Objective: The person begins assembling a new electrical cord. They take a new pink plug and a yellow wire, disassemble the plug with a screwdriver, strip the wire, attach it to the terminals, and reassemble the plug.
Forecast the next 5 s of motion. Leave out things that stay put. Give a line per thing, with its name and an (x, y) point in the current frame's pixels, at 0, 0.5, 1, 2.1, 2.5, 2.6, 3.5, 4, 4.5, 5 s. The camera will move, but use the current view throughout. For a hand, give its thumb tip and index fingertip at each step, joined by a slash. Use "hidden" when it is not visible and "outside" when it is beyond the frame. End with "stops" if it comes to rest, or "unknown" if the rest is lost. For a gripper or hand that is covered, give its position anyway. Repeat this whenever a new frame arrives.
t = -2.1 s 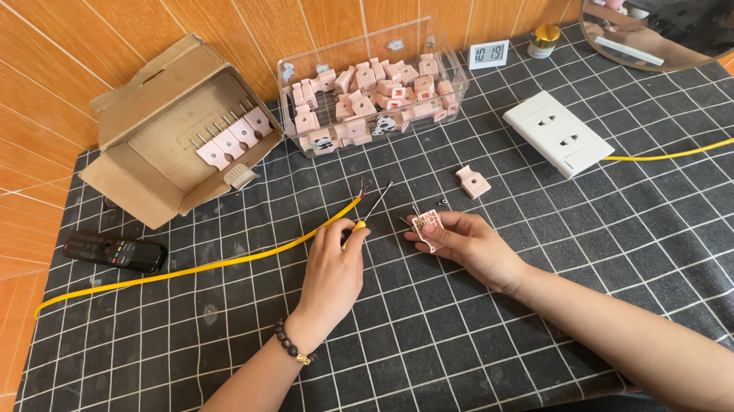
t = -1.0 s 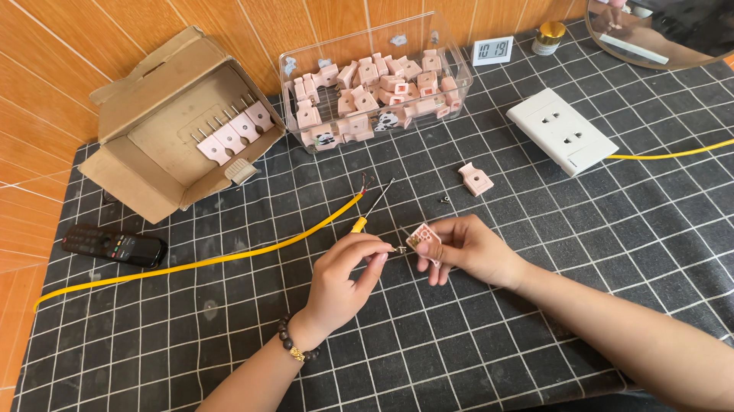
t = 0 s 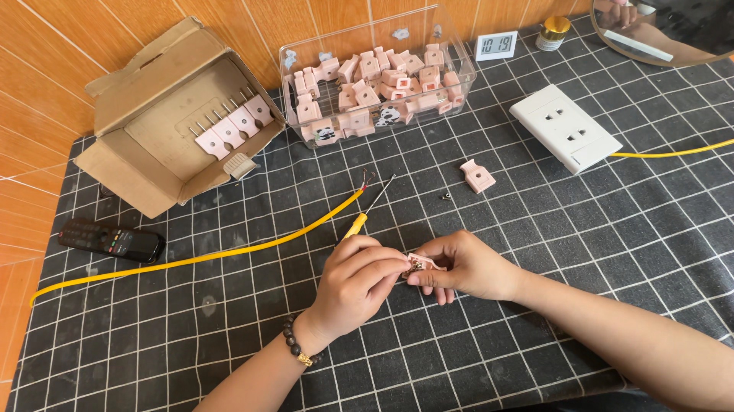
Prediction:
pink plug body with metal prongs: (422, 264) (420, 266) (460, 189) (431, 267) (438, 234) (437, 238) (435, 237) (434, 229) (415, 238) (408, 247)
pink plug cover half: (477, 176) (477, 176) (477, 176) (419, 260) (401, 244) (402, 247) (408, 256) (401, 249) stops
left hand: (400, 261)/(410, 266) (403, 265)/(409, 266) (393, 255)/(397, 244) (407, 274)/(412, 259) (393, 258)/(396, 257) (397, 260)/(401, 265) (415, 276)/(408, 263) (404, 270)/(400, 258) (410, 269)/(398, 254) (409, 267)/(405, 254)
right hand: (408, 285)/(411, 283) (408, 281)/(416, 286) (446, 192)/(456, 190) (418, 274)/(416, 275) (431, 222)/(413, 235) (434, 226)/(416, 239) (432, 224)/(412, 235) (429, 211)/(421, 234) (427, 223)/(404, 241) (419, 238)/(393, 236)

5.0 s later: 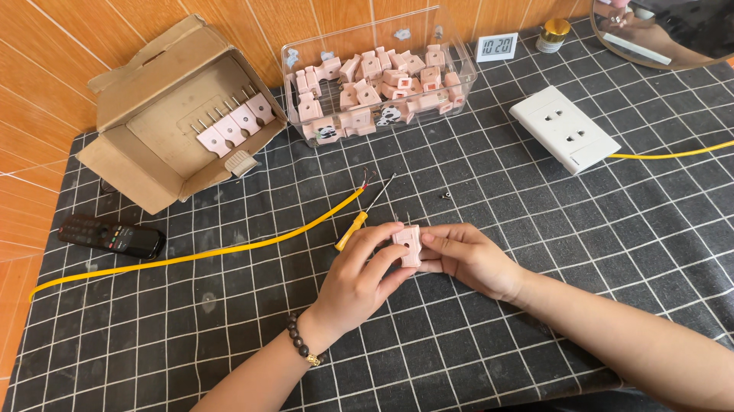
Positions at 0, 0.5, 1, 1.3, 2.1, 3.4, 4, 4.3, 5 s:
pink plug body with metal prongs: (411, 245) (414, 241) (493, 154) (478, 168) (436, 209) (391, 220) (409, 237) (419, 246) (410, 238)
left hand: (411, 265)/(407, 251) (412, 266)/(413, 256) (449, 209)/(458, 199) (420, 241)/(431, 236) (403, 247)/(406, 243) (394, 223)/(388, 203) (414, 243)/(408, 219) (421, 252)/(416, 230) (411, 243)/(406, 226)
right hand: (421, 236)/(395, 234) (403, 266)/(396, 237) (489, 152)/(480, 149) (473, 166)/(464, 165) (428, 223)/(427, 208) (416, 251)/(404, 224) (421, 233)/(420, 233) (425, 237)/(419, 245) (424, 237)/(406, 236)

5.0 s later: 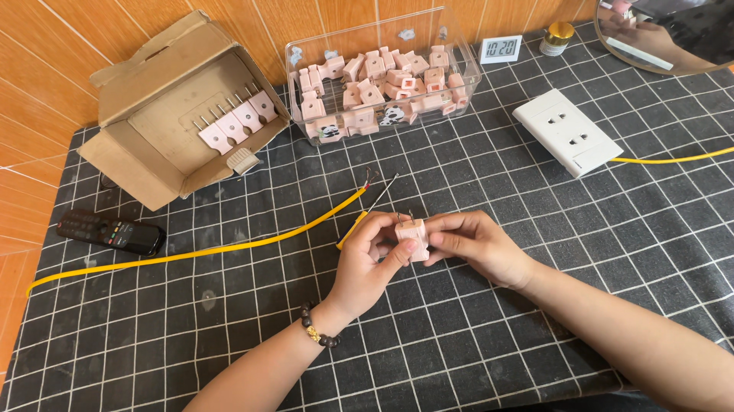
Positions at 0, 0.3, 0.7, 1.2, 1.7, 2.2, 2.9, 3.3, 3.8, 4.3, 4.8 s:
yellow-handled screwdriver: (367, 213) (367, 213) (367, 213) (367, 213) (367, 213) (367, 213) (367, 213) (367, 213) (367, 213) (373, 214) (386, 205)
pink plug body with metal prongs: (413, 238) (416, 237) (416, 237) (415, 235) (411, 235) (390, 222) (402, 231) (421, 250) (416, 239) (458, 189) (466, 182)
left hand: (414, 242)/(409, 225) (418, 245)/(409, 229) (418, 246)/(409, 229) (419, 246)/(411, 229) (416, 244)/(409, 227) (390, 226)/(383, 209) (405, 234)/(399, 214) (423, 255)/(419, 237) (420, 247)/(412, 232) (360, 234)/(366, 209) (380, 220)/(382, 196)
right hand: (426, 236)/(408, 235) (414, 262)/(408, 241) (415, 261)/(410, 241) (415, 259)/(411, 240) (420, 264)/(413, 237) (435, 223)/(429, 216) (426, 242)/(429, 241) (428, 241)/(421, 249) (416, 263)/(409, 244) (455, 200)/(451, 190) (461, 191)/(458, 180)

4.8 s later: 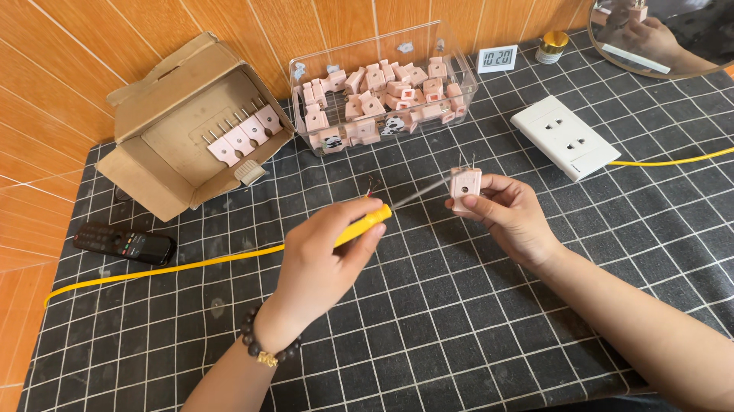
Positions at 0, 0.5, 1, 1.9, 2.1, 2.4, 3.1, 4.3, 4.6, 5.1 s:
yellow-handled screwdriver: (385, 212) (404, 231) (405, 231) (405, 230) (403, 229) (403, 227) (398, 230) stops
pink plug body with metal prongs: (466, 189) (463, 192) (459, 193) (452, 196) (452, 195) (454, 195) (452, 196) (455, 193) (454, 195) (468, 191)
left hand: (381, 226)/(382, 204) (390, 238)/(410, 231) (393, 241)/(410, 232) (389, 238)/(407, 235) (393, 234)/(408, 233) (391, 237)/(406, 219) (396, 237)/(398, 213) (396, 237)/(399, 220) (400, 245)/(394, 223) (380, 220)/(403, 224)
right hand: (460, 198)/(457, 187) (461, 203)/(459, 194) (455, 208)/(456, 196) (452, 211)/(456, 201) (450, 211)/(456, 202) (452, 210)/(456, 202) (447, 213)/(458, 200) (450, 210)/(459, 196) (450, 211)/(461, 197) (460, 208)/(477, 189)

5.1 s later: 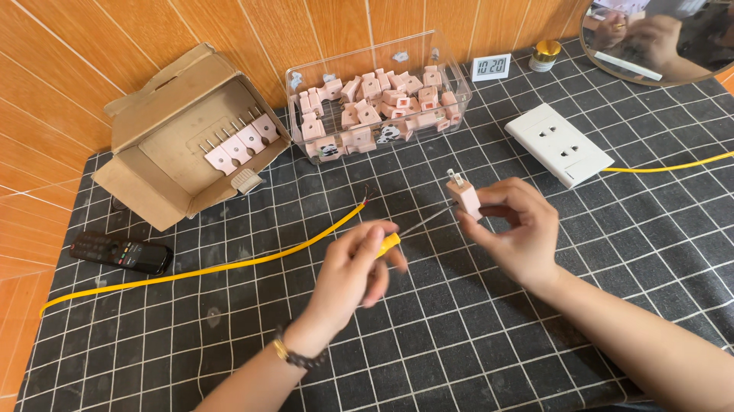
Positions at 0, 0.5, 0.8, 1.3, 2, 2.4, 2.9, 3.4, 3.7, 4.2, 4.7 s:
yellow-handled screwdriver: (395, 239) (392, 244) (393, 258) (398, 237) (386, 245) stops
pink plug body with metal prongs: (463, 198) (467, 204) (458, 210) (449, 200) (413, 249) (208, 158) (205, 163) (202, 168) stops
left hand: (376, 228)/(400, 232) (397, 252)/(404, 239) (409, 263)/(422, 253) (399, 246)/(407, 227) (417, 259)/(414, 239) (212, 171)/(202, 163) (195, 157)/(193, 160) (199, 155)/(182, 144) (268, 131)/(273, 134) (325, 106)/(325, 114) (313, 104)/(316, 111)
right hand: (456, 215)/(473, 196) (460, 220)/(477, 202) (456, 224)/(470, 209) (448, 217)/(458, 197) (420, 266)/(413, 242) (425, 267)/(416, 255) (425, 273)/(420, 272) stops

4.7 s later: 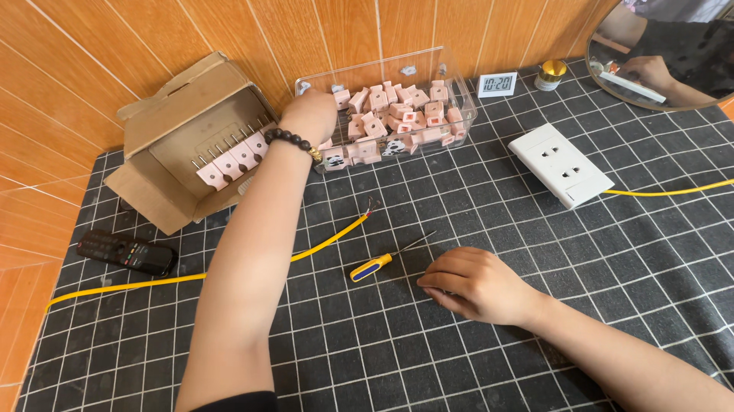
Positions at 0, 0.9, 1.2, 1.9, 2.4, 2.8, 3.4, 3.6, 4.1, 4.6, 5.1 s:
yellow-handled screwdriver: (390, 256) (390, 256) (387, 257) (367, 253) (379, 265) (379, 263) (380, 259) (381, 258) (377, 257) (374, 251) (375, 251)
pink two-prong plug: hidden (430, 243) (436, 234) (448, 227) (444, 232) (442, 231) (449, 232) (448, 230) (445, 235) stops
left hand: (321, 113)/(323, 119) (446, 279)/(452, 276) (403, 256)/(415, 245) (371, 263)/(367, 249) (377, 272)/(381, 264) (373, 272)/(378, 262) (373, 269)/(382, 252) (374, 268)/(383, 244) (360, 257)/(375, 250) (370, 258)/(369, 231) (367, 257)/(370, 236)
right hand: (426, 289)/(422, 285) (453, 226)/(425, 239) (451, 224)/(422, 219) (464, 220)/(433, 202) (459, 228)/(432, 211) (455, 230)/(436, 213) (448, 237)/(444, 213) (446, 238)/(445, 211) stops

